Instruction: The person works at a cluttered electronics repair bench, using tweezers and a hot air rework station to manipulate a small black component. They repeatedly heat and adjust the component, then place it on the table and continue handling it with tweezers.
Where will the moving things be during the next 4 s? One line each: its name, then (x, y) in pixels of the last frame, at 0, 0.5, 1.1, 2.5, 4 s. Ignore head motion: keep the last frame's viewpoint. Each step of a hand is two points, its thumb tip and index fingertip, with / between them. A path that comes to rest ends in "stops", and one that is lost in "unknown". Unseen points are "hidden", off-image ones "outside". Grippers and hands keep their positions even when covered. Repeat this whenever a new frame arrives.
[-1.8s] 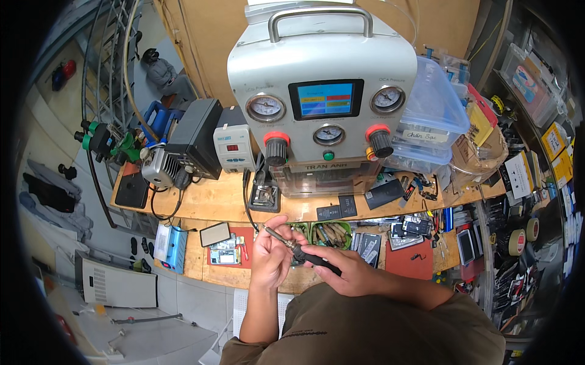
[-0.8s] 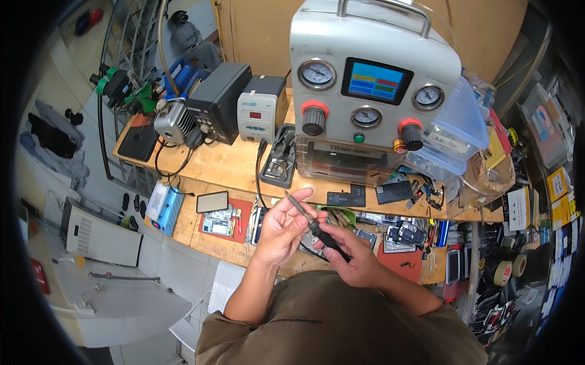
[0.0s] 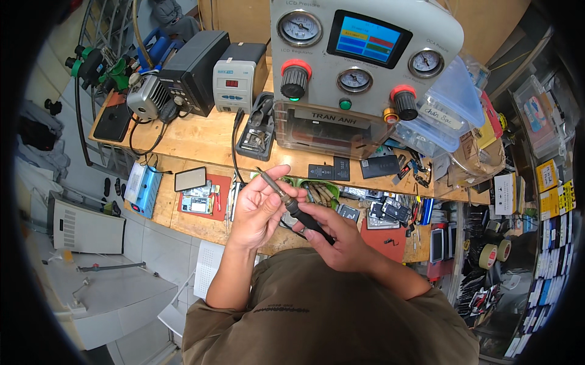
black-handled soldering iron: (293, 207) (294, 206) (292, 208) (296, 207) (377, 252)
left hand: (276, 198)/(282, 166) (277, 195)/(282, 167) (268, 196)/(281, 161) (283, 198)/(286, 167) (183, 148)/(177, 141)
right hand: (308, 235)/(299, 205) (306, 233)/(300, 203) (305, 233)/(298, 203) (307, 234)/(300, 206) (370, 252)/(371, 254)

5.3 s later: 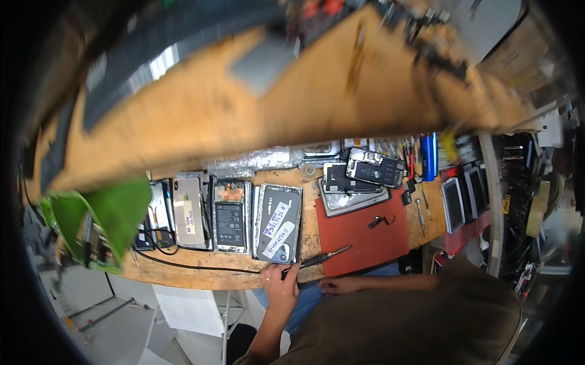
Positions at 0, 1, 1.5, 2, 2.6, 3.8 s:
black-handled soldering iron: (316, 260) (304, 248) (306, 252) (310, 258) (315, 258) (310, 252)
left hand: (294, 274)/(298, 264) (275, 249)/(274, 244) (278, 249)/(276, 244) (283, 251)/(278, 253) (290, 250)/(290, 246) (280, 247)/(281, 242)
right hand: (322, 292)/(320, 287) (324, 281)/(322, 278) (324, 283)/(323, 281) (334, 266)/(333, 265) (322, 295)/(314, 278) (306, 260)/(301, 252)

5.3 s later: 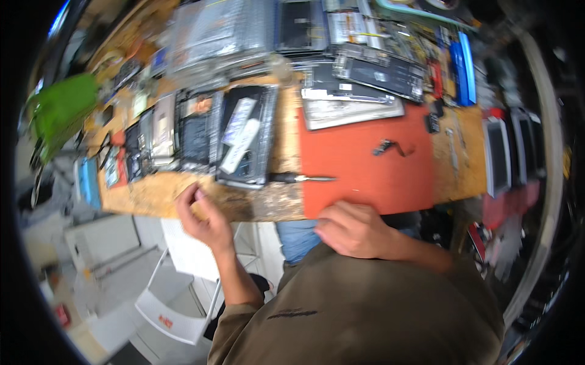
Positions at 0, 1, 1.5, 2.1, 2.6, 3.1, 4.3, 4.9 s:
small black flex cable component: (388, 146) (358, 200) (347, 211) (333, 211) (338, 202) (252, 203) (202, 206) (201, 207)
left hand: (200, 192)/(197, 185) (358, 208)/(354, 197) (336, 203)/(337, 202) (327, 204)/(322, 188) (332, 206)/(330, 198) (252, 205)/(248, 199) (199, 208)/(197, 208) (199, 209)/(197, 208)
right hand: (328, 234)/(327, 228) (367, 205)/(369, 197) (353, 204)/(354, 207) (345, 221)/(335, 200) (347, 207)/(346, 200) (420, 101)/(425, 100) outside outside

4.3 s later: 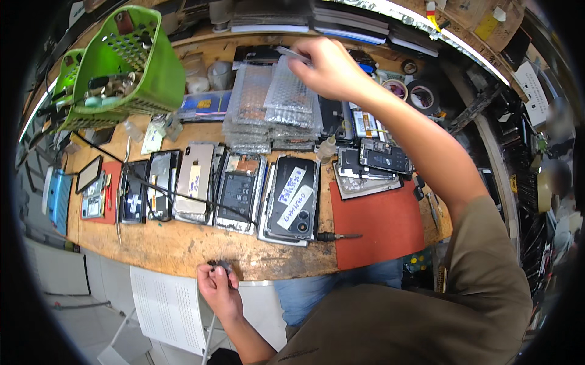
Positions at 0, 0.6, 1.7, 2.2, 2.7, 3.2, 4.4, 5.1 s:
small black flex cable component: (220, 266) (218, 267) (353, 255) (350, 251) (345, 259) (303, 270) (271, 275) (275, 273)
metal tweezers: (296, 57) hidden (374, 228) (371, 232) (371, 231) (410, 208) (357, 198) (383, 196)
left hand: (218, 267)/(213, 268) (215, 268)/(210, 268) (348, 260)/(343, 257) (355, 263)/(346, 251) (344, 263)/(339, 258) (306, 273)/(301, 272) (271, 277)/(267, 278) (276, 276)/(272, 275)
right hand: (295, 61)/(300, 58) (261, 19)/(276, 17) (367, 246)/(357, 239) (360, 251)/(360, 246) (363, 241)/(362, 242) (409, 198)/(397, 202) (349, 203)/(349, 199) (367, 205)/(370, 200)

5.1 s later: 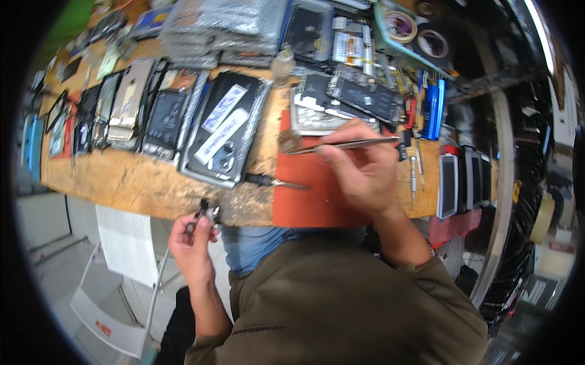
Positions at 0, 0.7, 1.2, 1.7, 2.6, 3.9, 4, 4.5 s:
small black flex cable component: (204, 214) (252, 201) (251, 202) (245, 199) (241, 198) (243, 204) (242, 201) (233, 196)
metal tweezers: (346, 144) (324, 203) (323, 204) (322, 208) (319, 208) (322, 215) (320, 211) (318, 218)
left hand: (204, 218)/(201, 216) (252, 208)/(246, 204) (251, 210)/(244, 206) (244, 206)/(237, 204) (240, 206)/(235, 204) (242, 213)/(236, 207) (242, 210)/(236, 204) (231, 203)/(227, 201)
right hand: (320, 151)/(325, 145) (299, 208)/(305, 201) (298, 209)/(304, 203) (297, 213)/(303, 206) (294, 212)/(301, 206) (298, 220)/(305, 212) (295, 218)/(302, 209) (293, 219)/(299, 214)

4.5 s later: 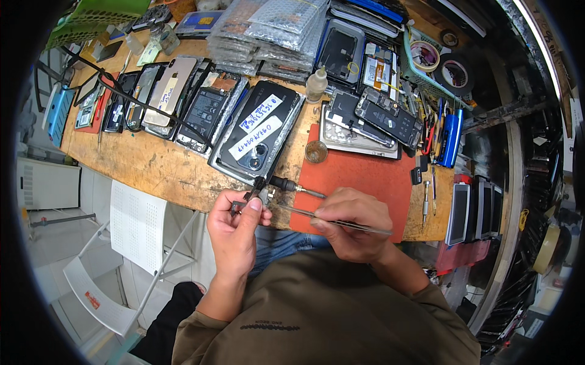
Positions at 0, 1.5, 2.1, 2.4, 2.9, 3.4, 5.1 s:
small black flex cable component: (258, 193) (249, 190) (247, 188) (246, 188) (247, 189) (239, 192) (274, 194)
metal tweezers: (335, 221) (347, 192) (358, 191) (361, 191) (344, 152) (316, 139) (409, 185)
small round flux jar: (315, 151) (315, 151) (315, 151) (315, 151) (315, 151) (302, 134) (305, 133)
left hand: (254, 200)/(251, 197) (246, 198)/(243, 195) (244, 197)/(241, 195) (243, 197)/(240, 194) (245, 197)/(242, 195) (239, 201)/(233, 199) (274, 202)/(267, 200)
right hand: (311, 220)/(318, 214) (346, 193)/(339, 184) (341, 185)/(350, 179) (346, 185)/(354, 179) (319, 171)/(336, 133) (298, 147)/(314, 112) unknown

